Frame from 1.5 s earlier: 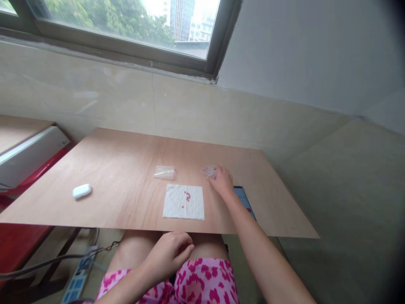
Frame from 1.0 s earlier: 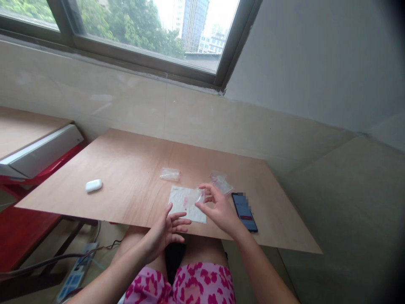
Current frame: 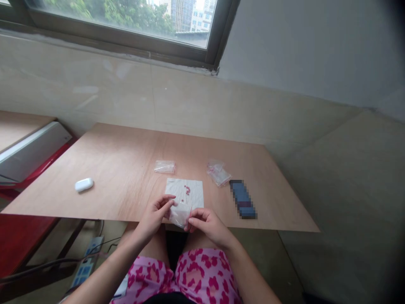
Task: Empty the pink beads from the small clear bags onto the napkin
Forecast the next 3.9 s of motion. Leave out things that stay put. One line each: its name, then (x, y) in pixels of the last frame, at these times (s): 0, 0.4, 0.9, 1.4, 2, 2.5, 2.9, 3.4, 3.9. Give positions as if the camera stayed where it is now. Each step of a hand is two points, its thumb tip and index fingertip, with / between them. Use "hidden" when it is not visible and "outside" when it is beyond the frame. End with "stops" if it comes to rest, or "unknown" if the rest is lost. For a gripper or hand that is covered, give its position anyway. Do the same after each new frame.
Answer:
small clear plastic bag: (180, 215) (184, 221) (181, 230) (181, 224) (182, 226) (183, 230) (182, 233) (181, 230) (181, 229)
left hand: (174, 201)/(175, 198) (184, 217)/(181, 222) (185, 226)/(181, 235) (176, 227)/(173, 234) (186, 230)/(185, 229) (187, 238)/(192, 218) (188, 248)/(195, 226) (191, 248)/(192, 225) (190, 245)/(189, 226)
right hand: (188, 220)/(188, 224) (184, 226)/(188, 229) (181, 231)/(181, 239) (188, 226)/(190, 228) (189, 223)/(181, 224) (190, 231)/(188, 240) (187, 241)/(188, 241) (186, 236)/(190, 245) (187, 237)/(186, 243)

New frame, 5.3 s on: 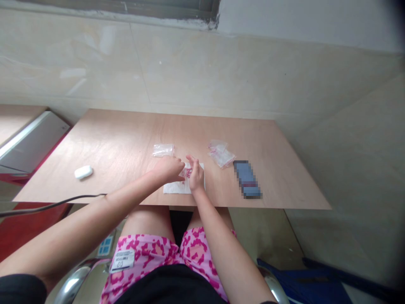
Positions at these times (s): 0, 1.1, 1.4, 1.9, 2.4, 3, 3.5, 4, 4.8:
small clear plastic bag: (182, 170) (166, 149) (162, 150) stops
small clear plastic bag: hidden hidden hidden (221, 153) (191, 205) (185, 209) (186, 209) (184, 208) (182, 213)
left hand: (184, 181)/(180, 172) (173, 155)/(167, 136) (177, 181)/(177, 169) (183, 218)/(188, 214) (177, 205)/(176, 212) (183, 209)/(179, 213) (187, 220)/(183, 219) (181, 211)/(183, 221) (179, 212)/(179, 218)

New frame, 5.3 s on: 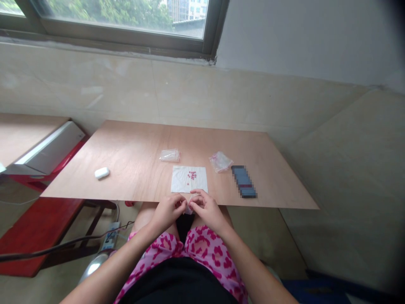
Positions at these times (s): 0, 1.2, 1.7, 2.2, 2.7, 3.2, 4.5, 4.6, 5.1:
left hand: (186, 202)/(186, 209) (191, 207)/(189, 215) (190, 204)/(188, 213) (186, 208)/(182, 212) (183, 205)/(180, 211) (190, 206)/(185, 211) (178, 213)/(188, 197) (175, 211)/(186, 195) (185, 215)/(188, 190)
right hand: (190, 202)/(189, 193) (188, 205)/(191, 198) (187, 205)/(191, 210) (189, 208)/(191, 212) (189, 206)/(190, 207) (191, 206)/(185, 209) (191, 213)/(188, 205) (192, 211)/(188, 201) (191, 210)/(187, 199)

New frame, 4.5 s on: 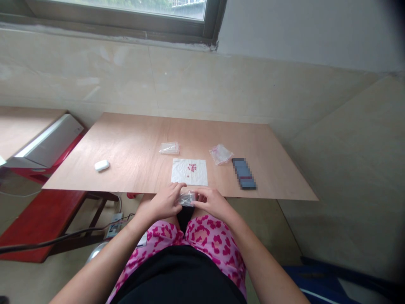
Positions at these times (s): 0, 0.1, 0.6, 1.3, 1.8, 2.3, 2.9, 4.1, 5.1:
small clear plastic bag: (187, 198) (186, 197) (185, 196) (185, 198) (181, 182) (183, 167) (186, 164) (174, 147) (169, 147)
left hand: (178, 204)/(188, 188) (176, 202)/(186, 187) (185, 206)/(188, 182) (191, 205)/(194, 191) (186, 190)/(184, 178) (183, 174)/(182, 168) (184, 172)/(185, 165) (179, 156)/(174, 140) (179, 186)/(182, 178)
right hand: (191, 204)/(188, 196) (192, 202)/(188, 193) (191, 201)/(187, 191) (190, 203)/(186, 194) (199, 174)/(197, 170) (200, 157)/(195, 153) (198, 156)/(195, 152) (195, 157)/(194, 154) (220, 161)/(219, 162)

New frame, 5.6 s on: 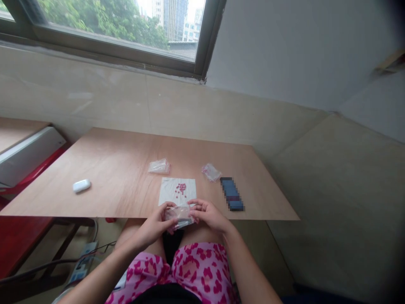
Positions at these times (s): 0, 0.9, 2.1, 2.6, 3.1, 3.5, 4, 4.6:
left hand: (180, 218)/(178, 208) (175, 209)/(171, 202) (179, 217)/(174, 227) (171, 216)/(167, 222) (178, 213)/(175, 223) (183, 225)/(181, 210) (182, 227)/(182, 207) (181, 232)/(184, 215)
right hand: (189, 214)/(187, 207) (184, 210)/(186, 214) (176, 218)/(180, 221) (181, 216)/(184, 216) (182, 215)/(175, 219) (181, 215)/(177, 222) (179, 215)/(175, 221) (181, 227)/(181, 228)

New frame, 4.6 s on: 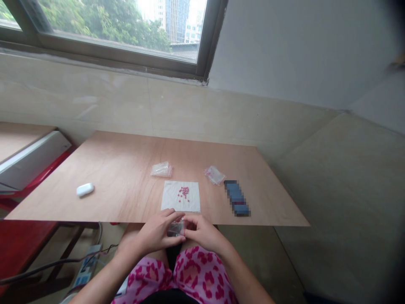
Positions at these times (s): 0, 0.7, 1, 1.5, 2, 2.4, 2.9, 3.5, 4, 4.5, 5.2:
small clear plastic bag: (176, 228) (175, 224) (176, 224) (171, 192) (179, 187) (171, 183) (165, 163) (164, 168) stops
small clear plastic bag: (215, 175) (215, 175) (215, 175) (215, 175) (215, 175) (215, 175) (215, 175) (215, 175) (216, 175) (213, 189) (182, 205)
left hand: (183, 239)/(186, 221) (182, 233)/(183, 214) (182, 234)/(182, 216) (175, 199)/(173, 189) (175, 197)/(177, 187) (173, 192)/(174, 182) (168, 164)/(167, 156) (169, 177)/(165, 160) (166, 175)/(159, 158) (179, 208)/(179, 197) (179, 210)/(177, 206)
right hand: (183, 234)/(183, 235) (181, 229)/(176, 218) (182, 230)/(177, 221) (196, 180)/(191, 179) (187, 187)/(182, 180) (190, 187)/(184, 181) (181, 168)/(180, 167) (180, 184)/(177, 182) (221, 180)/(223, 176) (212, 184)/(210, 187) (191, 205)/(190, 205)

